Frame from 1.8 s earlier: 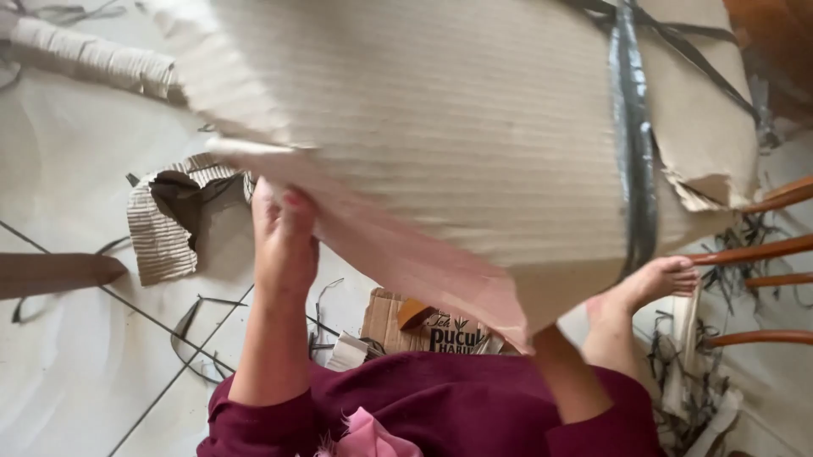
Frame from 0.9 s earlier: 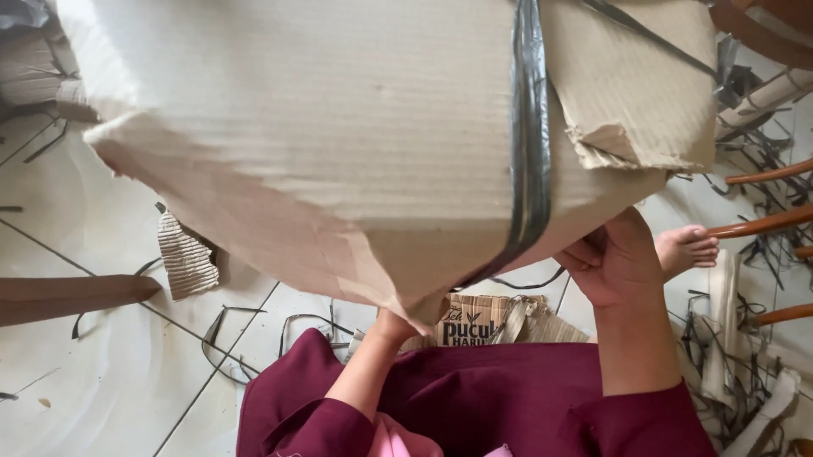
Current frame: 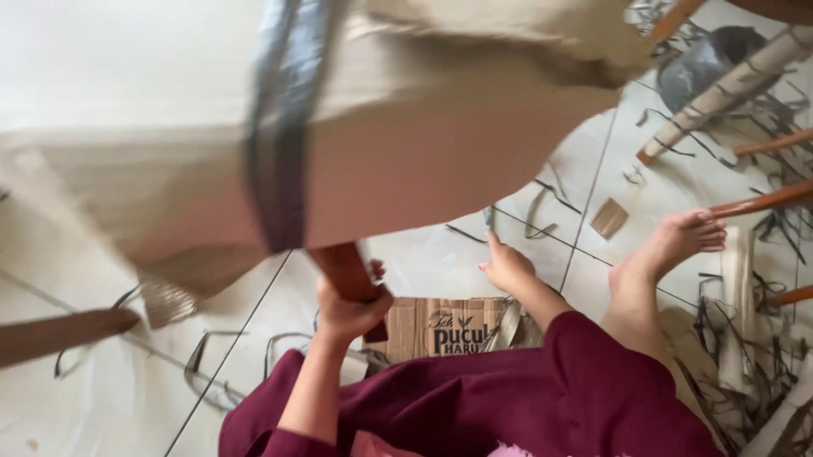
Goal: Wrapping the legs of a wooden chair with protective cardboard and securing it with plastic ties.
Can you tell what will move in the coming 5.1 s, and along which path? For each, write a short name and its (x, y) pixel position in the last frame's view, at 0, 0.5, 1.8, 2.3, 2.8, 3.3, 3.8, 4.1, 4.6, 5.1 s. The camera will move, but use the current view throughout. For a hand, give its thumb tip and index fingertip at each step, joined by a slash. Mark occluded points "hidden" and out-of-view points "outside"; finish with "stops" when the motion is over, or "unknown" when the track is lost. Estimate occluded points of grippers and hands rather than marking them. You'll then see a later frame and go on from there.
wooden chair wrapped in cardboard: (292, 127) (318, 133) (343, 135) (378, 137) (385, 177) stops
small cardboard piece: (356, 368) (356, 368) (356, 368) (356, 368) (356, 368) (356, 368) (356, 368) (356, 368) (342, 374) (412, 364)
black plastic tie: (466, 234) (456, 269) hidden hidden (345, 391) (296, 317) (297, 318) (318, 341) (359, 366) (426, 307)
left hand: (381, 294)/(375, 275) (376, 290)/(367, 272) (401, 305)/(380, 314) (393, 310)/(388, 296) (222, 438)/(215, 426) (237, 430)/(232, 429) (247, 440)/(243, 435) (235, 436)/(232, 437) (226, 407)/(227, 397) (383, 370)/(375, 369)
right hand: (480, 270)/(487, 238) (479, 289)/(477, 283) (464, 356)/(466, 341) (443, 377)/(442, 360) (350, 406)/(348, 393) (300, 329)/(300, 321) (297, 324)/(304, 312) (331, 353)/(340, 344) (342, 360)/(343, 357) (425, 345)/(406, 351)

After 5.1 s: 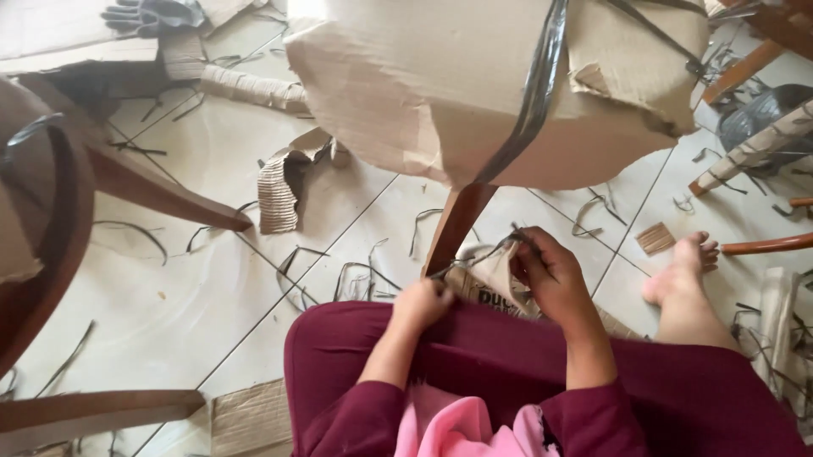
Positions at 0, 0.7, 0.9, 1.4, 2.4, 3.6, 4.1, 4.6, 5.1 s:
small cardboard piece: (495, 270) (466, 273) (450, 255) (461, 238) (445, 248) (442, 250) (449, 248) (451, 259) (455, 233)
black plastic tie: (508, 239) (532, 226) (519, 258) (489, 265) (517, 243) (570, 273) (528, 224) (482, 218) (437, 213)
left hand: (449, 302)/(440, 304) (468, 290)/(466, 264) (451, 274)/(447, 264) (455, 250)/(448, 242) (462, 243)/(432, 220) (455, 246)/(439, 241) (462, 234)/(436, 203) (461, 232)/(454, 202) (459, 208)/(454, 212)
right hand: (518, 244)/(502, 246) (524, 249)/(514, 242) (513, 267)/(528, 252) (476, 266)/(501, 239) (532, 236)/(516, 241) (572, 289)/(571, 290) (526, 205)/(521, 195) (515, 206)/(508, 202) (493, 211)/(510, 215)

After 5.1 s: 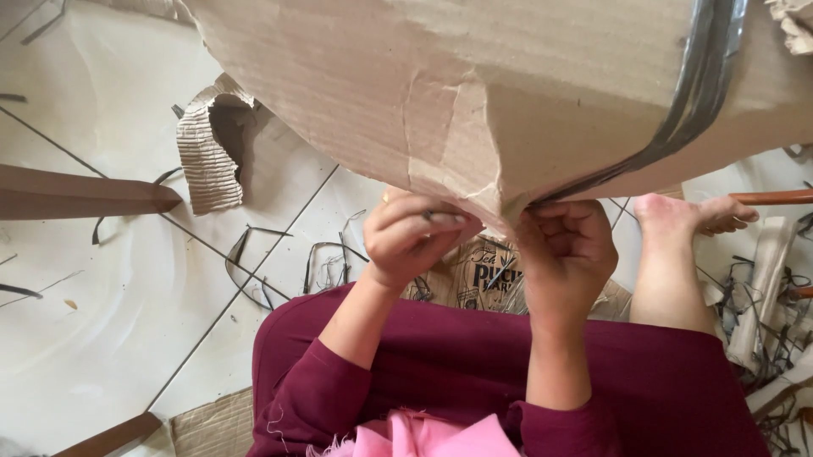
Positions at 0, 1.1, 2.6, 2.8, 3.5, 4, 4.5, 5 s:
small cardboard piece: (460, 236) (438, 232) (491, 237) hidden hidden hidden hidden hidden
black plastic tie: (438, 218) (387, 238) (525, 238) (512, 238) (506, 243) (494, 246) (496, 230) (492, 230)
left hand: (473, 218)/(466, 226) (408, 233)/(393, 247) (492, 227)/(487, 234) (503, 239)/(503, 232) (493, 230)/(501, 232) (485, 221)/(482, 223) (498, 238)/(500, 237) (447, 200)/(451, 202)
right hand: (517, 214)/(540, 218) (454, 221)/(461, 212) (527, 275)/(517, 264) (503, 276)/(498, 264) (523, 234)/(526, 235) (520, 226)/(508, 227) (520, 229)/(507, 246) (497, 249)/(511, 252)

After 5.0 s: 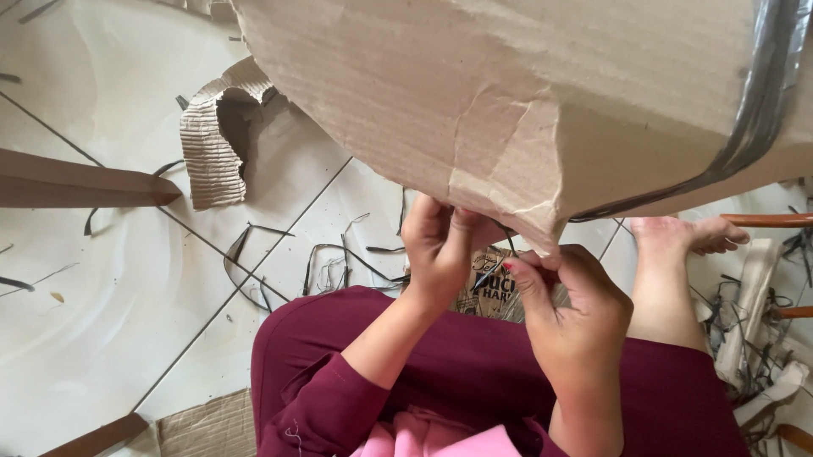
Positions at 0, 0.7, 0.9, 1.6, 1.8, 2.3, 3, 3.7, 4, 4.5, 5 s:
black plastic tie: (509, 241) (464, 219) (509, 240) (497, 248) (514, 278) (519, 242) (503, 226) (505, 226) (501, 229) (506, 233) (500, 227)
left hand: (467, 209)/(468, 210) (500, 221)/(483, 208) (507, 233)/(499, 232) (472, 195)/(463, 229) (472, 198)/(452, 235) (492, 228)/(479, 220) (495, 220)/(493, 223) (486, 226)/(480, 249) (488, 223)/(472, 246) (500, 230)/(484, 195) (499, 230)/(473, 192)
right hand: (515, 260)/(527, 263) (564, 237)/(561, 240) (548, 247)/(553, 253) (493, 262)/(495, 266) (544, 254)/(545, 254) (533, 253)/(543, 254) (511, 230)/(516, 230) (517, 210)/(535, 232) (520, 219)/(524, 235) (516, 232)/(536, 206) (505, 229)/(525, 222)

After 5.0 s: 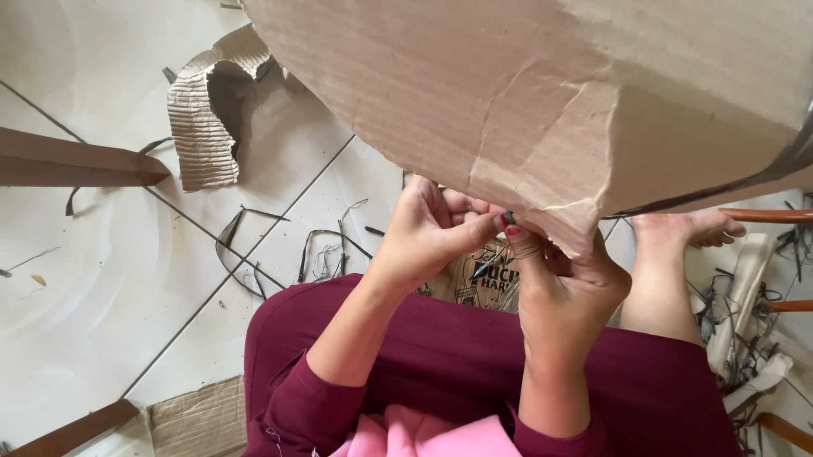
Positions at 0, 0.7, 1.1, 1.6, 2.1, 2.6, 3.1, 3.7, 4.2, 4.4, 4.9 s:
black plastic tie: hidden hidden hidden (490, 264) (471, 238) (574, 270) (639, 288) (632, 305) (538, 268) (533, 261) (516, 239)
left hand: (509, 222)/(481, 181) (451, 185)/(432, 193) (439, 303)/(432, 305) (452, 351)/(441, 342) (449, 345)/(442, 343) (440, 267)/(436, 275) (451, 278)/(462, 279) (398, 212)/(401, 236) (452, 195)/(457, 162) (461, 194)/(470, 179) (453, 244)/(445, 240)
right hand: (514, 221)/(537, 214) (554, 244)/(595, 243) (516, 333)/(514, 325) (499, 261)/(503, 255) (488, 241)/(489, 243) (587, 263)/(580, 262) (676, 305)/(661, 298) (626, 326)/(620, 324) (554, 224)/(547, 227) (540, 236)/(535, 230) (521, 256)/(521, 255)

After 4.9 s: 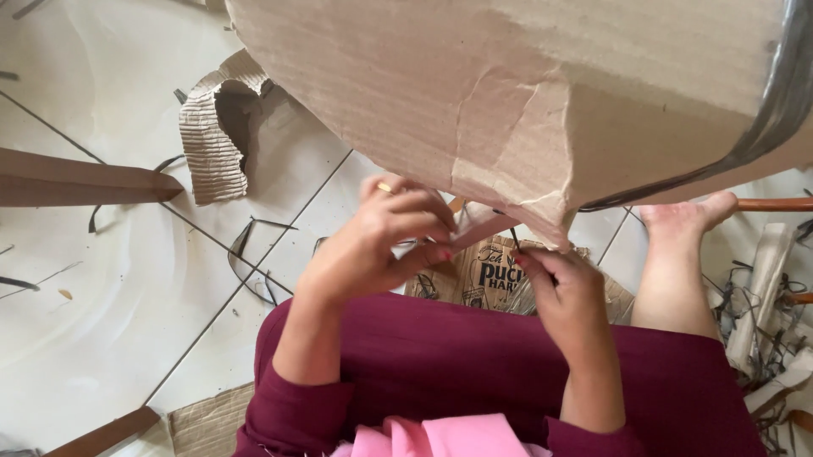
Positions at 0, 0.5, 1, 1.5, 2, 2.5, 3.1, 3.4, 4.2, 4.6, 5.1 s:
black plastic tie: (513, 237) (485, 279) (489, 253) (485, 248) (470, 245) (483, 225) (488, 230) (492, 233) (497, 244) (479, 229) (474, 221)
left hand: (448, 245)/(441, 241) (476, 265)/(499, 265) (480, 253)/(492, 235) (477, 238)/(488, 215) (478, 240)/(474, 249) (439, 181)/(456, 208) (463, 216)/(456, 244) (464, 218)/(458, 239) (462, 238)/(469, 258) (439, 183)/(451, 202) (460, 229)/(445, 190)
right hand: (521, 255)/(520, 253) (471, 304)/(475, 299) (489, 268)/(497, 267) (488, 257)/(486, 257) (477, 257)/(480, 255) (520, 237)/(527, 240) (525, 223)/(551, 224) (516, 232)/(543, 226) (504, 250)/(506, 245) (499, 247)/(503, 240) (514, 237)/(544, 229)

